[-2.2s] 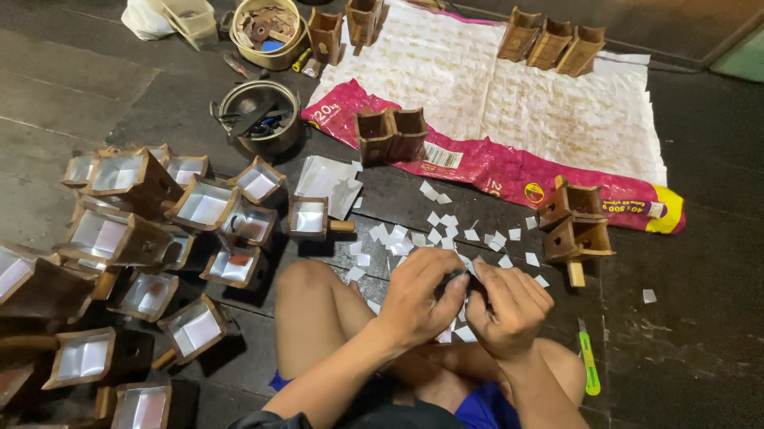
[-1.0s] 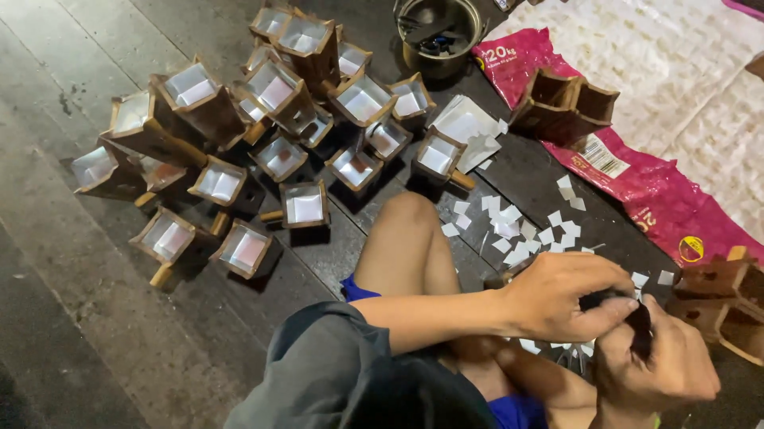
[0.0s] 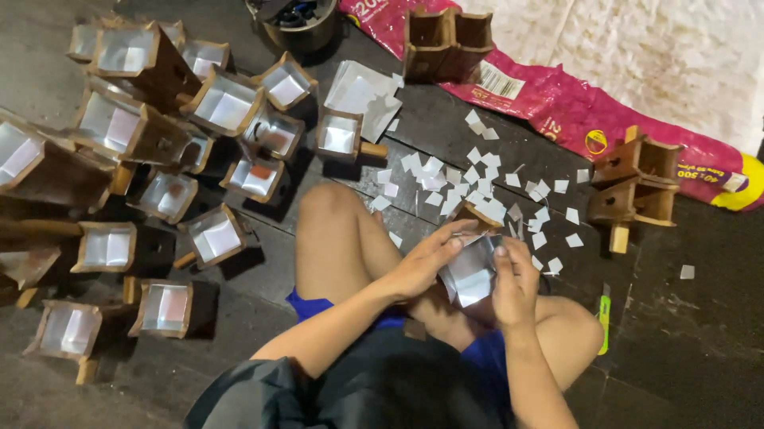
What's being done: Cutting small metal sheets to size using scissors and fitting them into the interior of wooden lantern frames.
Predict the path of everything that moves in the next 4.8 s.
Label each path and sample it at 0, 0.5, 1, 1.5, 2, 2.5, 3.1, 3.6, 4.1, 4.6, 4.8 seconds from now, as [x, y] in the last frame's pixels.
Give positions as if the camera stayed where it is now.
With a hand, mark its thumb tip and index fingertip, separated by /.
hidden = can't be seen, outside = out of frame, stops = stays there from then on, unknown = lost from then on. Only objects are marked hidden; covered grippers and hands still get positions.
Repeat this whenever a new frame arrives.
folded metal sheet liner: [470, 271] [481, 256] [477, 272] [441, 310] [527, 275] [584, 301] [533, 267] [474, 238] stops
wooden lantern frame: [477, 218] [477, 218] [477, 218] [477, 218] [505, 225] [499, 215] [507, 226] [486, 234] [482, 228] stops
left hand: [461, 240]/[478, 222] [453, 228]/[477, 218] [463, 292]/[477, 239] [453, 269]/[430, 307] [477, 255]/[495, 204] [464, 215]/[462, 184] [462, 252]/[484, 193] [452, 264]/[467, 200] [456, 234]/[461, 203] [453, 243]/[461, 201] [452, 243]/[460, 201]
right hand: [501, 249]/[487, 247] [463, 296]/[522, 244] [455, 311]/[505, 261] [439, 340]/[461, 285] [494, 302]/[542, 267] [606, 328]/[573, 296] [498, 289]/[562, 247] [470, 266]/[485, 216] [470, 261]/[483, 216] stops

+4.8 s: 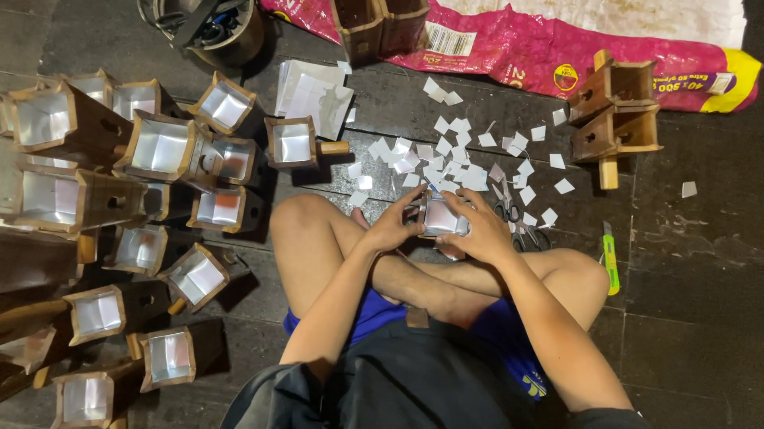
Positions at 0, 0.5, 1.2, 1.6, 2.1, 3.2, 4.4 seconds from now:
wooden lantern frame: [437, 217] [436, 219] [434, 219] [431, 221] [431, 221] [440, 217] [456, 220]
left hand: [424, 228]/[424, 182] [424, 230]/[425, 184] [425, 206]/[424, 187] [427, 210]/[427, 190] [425, 216]/[423, 188] [427, 208]/[416, 180] [441, 236]/[447, 199]
right hand: [441, 241]/[444, 192] [438, 241]/[440, 198] [441, 239]/[439, 196] [441, 242]/[439, 198] [437, 235]/[439, 196] [459, 221]/[465, 190] [466, 224]/[463, 220]

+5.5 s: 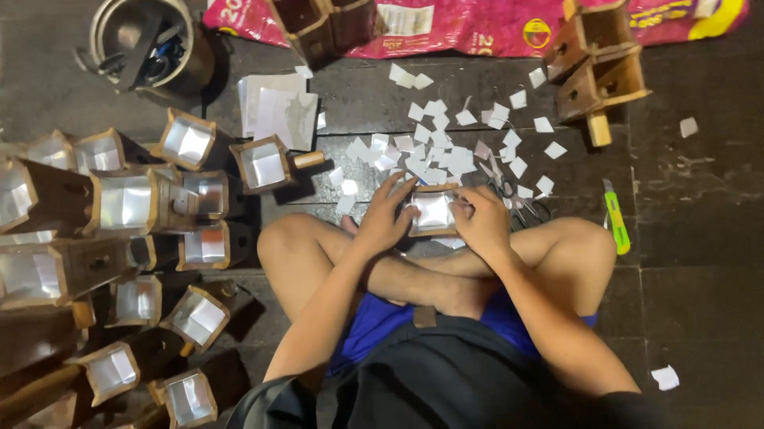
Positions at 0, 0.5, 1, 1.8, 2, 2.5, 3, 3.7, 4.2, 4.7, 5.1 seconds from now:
folded metal sheet liner: [433, 211] [430, 215] [437, 213] [453, 255] [442, 235] [427, 216] [430, 216] [427, 211] [429, 206] [428, 212] [428, 197]
wooden lantern frame: [433, 212] [430, 216] [437, 215] [451, 215] [442, 226] [427, 218] [430, 217] [427, 212] [430, 206] [429, 213] [424, 223]
left hand: [414, 209]/[417, 177] [415, 212]/[399, 193] [413, 209]/[405, 198] [426, 267]/[414, 201] [413, 230]/[408, 198] [406, 202]/[401, 192] [405, 204]/[403, 192] [401, 199]/[403, 187] [403, 202]/[403, 190] [405, 206]/[405, 191] [404, 198]/[402, 187]
right hand: [454, 207]/[454, 195] [441, 200]/[450, 184] [453, 206]/[460, 193] [477, 259]/[485, 203] [460, 226]/[470, 194] [449, 206]/[457, 196] [452, 206]/[459, 200] [456, 197]/[455, 195] [443, 194]/[442, 172] [437, 188]/[436, 191] [446, 178]/[446, 175]

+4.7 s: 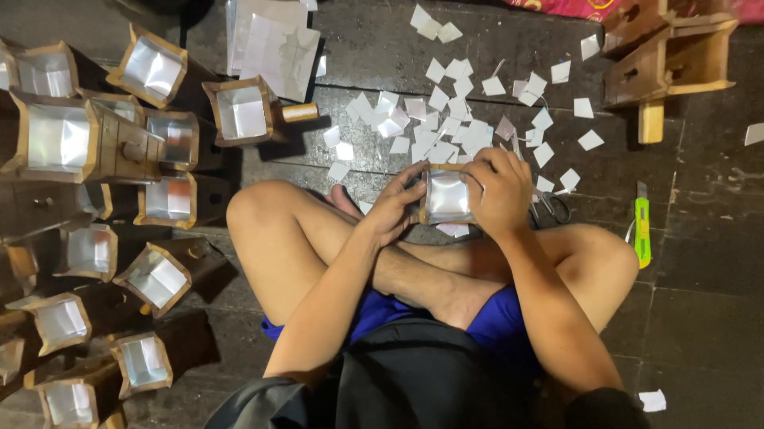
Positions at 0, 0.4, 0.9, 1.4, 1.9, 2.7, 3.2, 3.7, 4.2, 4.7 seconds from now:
folded metal sheet liner: [449, 195] [455, 183] [501, 196] [490, 150] [443, 135] [490, 145] [474, 160] [492, 154] [489, 145] [473, 152]
wooden lantern frame: [449, 195] [440, 206] [467, 199] stops
black-handled scissors: [517, 145] [517, 145] [517, 145] [517, 145] [517, 145] [514, 189] [539, 189] outside outside hidden
left hand: [423, 184]/[425, 164] [424, 176]/[423, 160] [437, 212]/[473, 137] [456, 167]/[508, 79] [396, 130]/[492, 66] [406, 89]/[519, 100] [392, 90]/[508, 106] [421, 85]/[524, 100] [421, 86]/[518, 92] [421, 84]/[526, 111]
right hand: [466, 171]/[464, 174] [481, 163]/[482, 160] [530, 194]/[546, 187] [584, 177]/[595, 171] [574, 198]/[597, 171] [560, 174]/[573, 155] [591, 172]/[611, 163] [480, 304]/[471, 273] [440, 301]/[448, 285] [444, 292]/[453, 283]

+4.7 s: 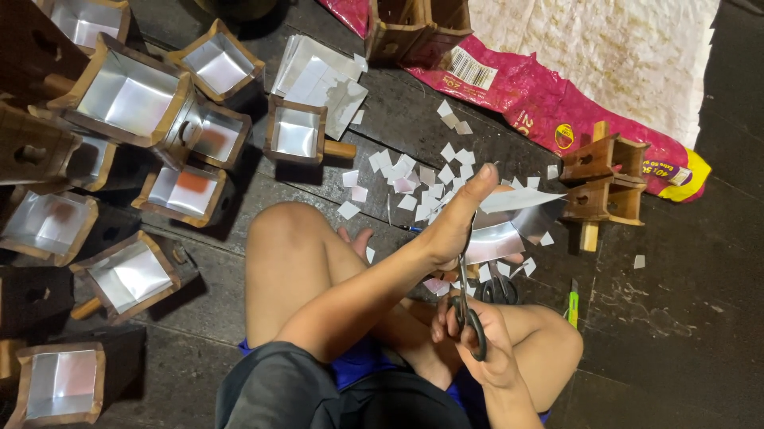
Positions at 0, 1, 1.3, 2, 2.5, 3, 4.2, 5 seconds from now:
black-handled scissors: [464, 302] [464, 302] [465, 301] [467, 304] [473, 322] [473, 312] [532, 328] [533, 317]
left hand: [485, 168]/[537, 205] [480, 167]/[536, 201] [480, 167]/[536, 204] [480, 165]/[540, 203] [473, 167]/[532, 205] [476, 176]/[539, 215] [456, 164]/[521, 202] [473, 170]/[533, 225]
right hand: [464, 335]/[456, 333] [464, 331]/[459, 337] [459, 333]/[461, 336] [456, 341]/[473, 346] [477, 349]/[457, 352] [474, 344]/[459, 351] [519, 350]/[498, 351] [519, 340]/[504, 346]

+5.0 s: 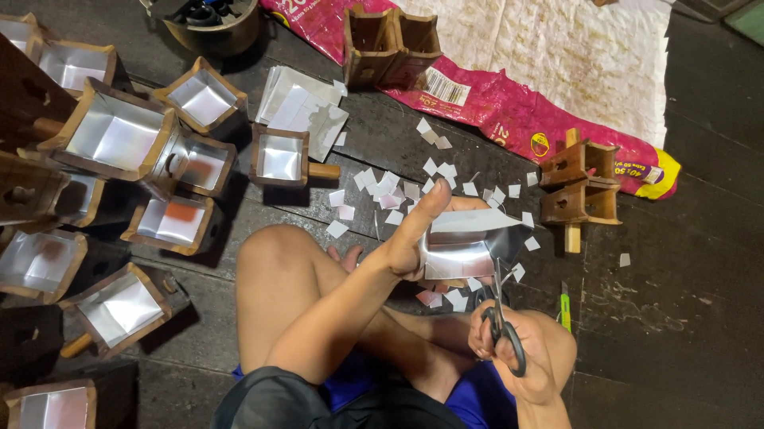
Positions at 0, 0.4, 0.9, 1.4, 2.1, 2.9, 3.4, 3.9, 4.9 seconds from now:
right hand: [498, 341]/[486, 350] [499, 342]/[487, 350] [499, 343]/[492, 350] [501, 344]/[490, 351] [498, 344]/[490, 351] [502, 348]/[494, 357] [491, 357]/[494, 357] [500, 353]/[490, 360] [498, 355]/[488, 363]

